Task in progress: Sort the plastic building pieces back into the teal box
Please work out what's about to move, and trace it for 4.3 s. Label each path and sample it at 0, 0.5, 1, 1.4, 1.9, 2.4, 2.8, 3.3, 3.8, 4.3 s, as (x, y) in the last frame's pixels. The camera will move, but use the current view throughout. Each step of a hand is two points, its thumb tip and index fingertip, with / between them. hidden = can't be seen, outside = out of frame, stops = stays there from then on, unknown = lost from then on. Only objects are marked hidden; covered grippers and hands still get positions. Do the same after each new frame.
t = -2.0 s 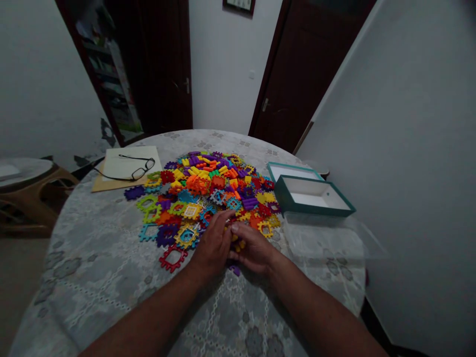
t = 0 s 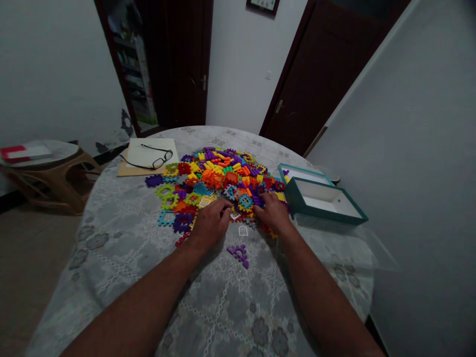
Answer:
purple ridged block: (258, 200) (257, 199) (253, 198) (234, 207) (244, 205) (297, 163) hidden hidden hidden hidden
left hand: (229, 209)/(234, 209) (238, 212)/(238, 204) (237, 212)/(239, 203) (229, 206)/(233, 197) (231, 206)/(237, 200) (229, 207)/(234, 207) (222, 202)/(228, 203) (232, 208)/(237, 209) (245, 230)/(251, 220) (235, 209)/(233, 208)
right hand: (256, 206)/(260, 196) (263, 193)/(259, 199) (253, 195)/(254, 200) (236, 207)/(235, 206) (242, 207)/(241, 203) (291, 169)/(292, 168) (291, 161)/(290, 159) (267, 231)/(271, 223) (249, 232)/(244, 223) (257, 222)/(253, 219)

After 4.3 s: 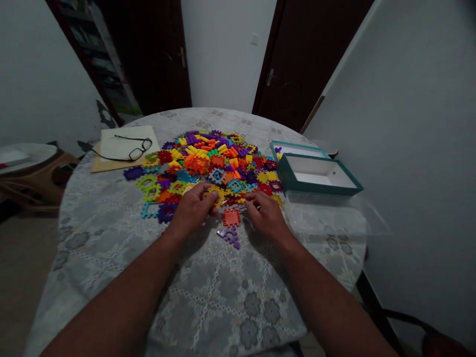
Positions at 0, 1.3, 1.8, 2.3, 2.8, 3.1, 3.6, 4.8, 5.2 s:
stack of orange, red, yellow and blue square pieces: (232, 217) (231, 206) (229, 206) (229, 205) (228, 204) (227, 204) (232, 207) (225, 204) (227, 206)
left hand: (220, 194)/(218, 193) (233, 203)/(228, 205) (229, 201)/(223, 203) (232, 208)/(232, 204) (230, 206)/(227, 201) (230, 205)/(226, 201) (230, 200)/(233, 203) (228, 205)/(229, 203) (226, 217)/(233, 204)
right hand: (246, 204)/(241, 202) (256, 201)/(256, 198) (257, 201)/(257, 198) (233, 215)/(228, 206) (263, 202)/(260, 199) (265, 199)/(260, 190) (240, 206)/(239, 200) (253, 213)/(256, 206) (236, 215)/(232, 198)

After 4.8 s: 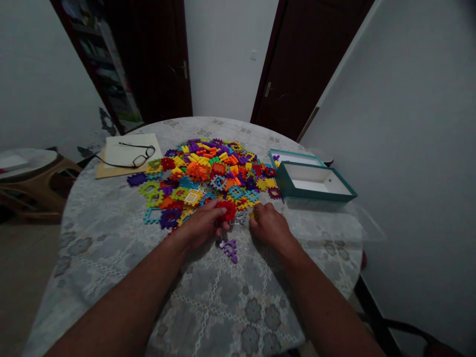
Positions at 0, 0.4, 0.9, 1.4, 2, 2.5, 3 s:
stack of orange, red, yellow and blue square pieces: (226, 210) (228, 212) (229, 213) (217, 201) (221, 203) (221, 207) (227, 214)
left hand: (229, 211)/(230, 209) (228, 222)/(234, 210) (233, 217)/(234, 213) (219, 200)/(217, 196) (219, 202)/(219, 198) (219, 194)/(229, 203) (233, 223)/(234, 211)
right hand: (253, 219)/(256, 212) (237, 220)/(233, 204) (232, 223)/(227, 207) (239, 209)/(236, 195) (243, 204)/(238, 198) (246, 213)/(243, 205) (240, 217)/(230, 208)

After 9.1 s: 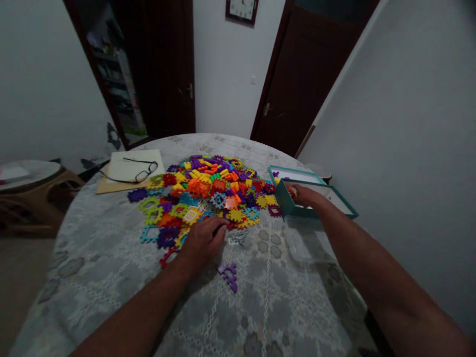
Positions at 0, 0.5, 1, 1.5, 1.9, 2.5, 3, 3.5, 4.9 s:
purple triangular piece: (229, 276) (229, 276) (228, 265) (233, 252) (236, 249) (239, 243) hidden hidden hidden
left hand: (224, 226)/(230, 226) (185, 200)/(189, 196) (168, 259)/(162, 232) (210, 255)/(202, 234) (234, 234)/(230, 230) (237, 238)/(239, 232) (204, 212)/(205, 214) (210, 237)/(210, 238) (216, 219)/(216, 219)
right hand: (288, 200)/(286, 190) (229, 252)/(224, 237) (227, 271)/(228, 267) (234, 253)/(233, 254) (247, 235)/(246, 237) (242, 233)/(242, 230) (243, 238)/(240, 227) (244, 240)/(244, 239) (238, 254)/(237, 242)

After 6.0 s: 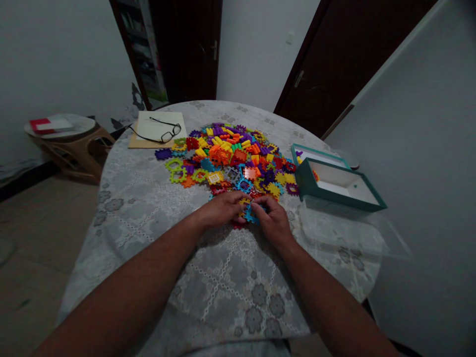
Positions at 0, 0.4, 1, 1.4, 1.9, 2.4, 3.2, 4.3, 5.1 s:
red square frame piece: (239, 222) (239, 222) (239, 222) (239, 222) (239, 222) (245, 210) (249, 197) (239, 192) (242, 197)
stack of yellow, blue and purple square pieces: (248, 210) (253, 212) (234, 190) (236, 193) (233, 190) (232, 190) (242, 200) (235, 193) (239, 198)
left hand: (250, 208)/(253, 205) (254, 217)/(257, 214) (234, 191)/(236, 180) (242, 191)/(242, 185) (234, 191)/(238, 180) (234, 186)/(235, 179) (246, 200)/(249, 188) (237, 193)/(240, 184) (240, 203)/(245, 188)
right hand: (252, 204)/(252, 205) (250, 203)/(250, 203) (246, 216)/(245, 202) (258, 206)/(259, 192) (246, 221)/(243, 211) (245, 222)/(244, 219) (255, 204)/(253, 192) (265, 208)/(265, 199) (258, 208)/(255, 194)

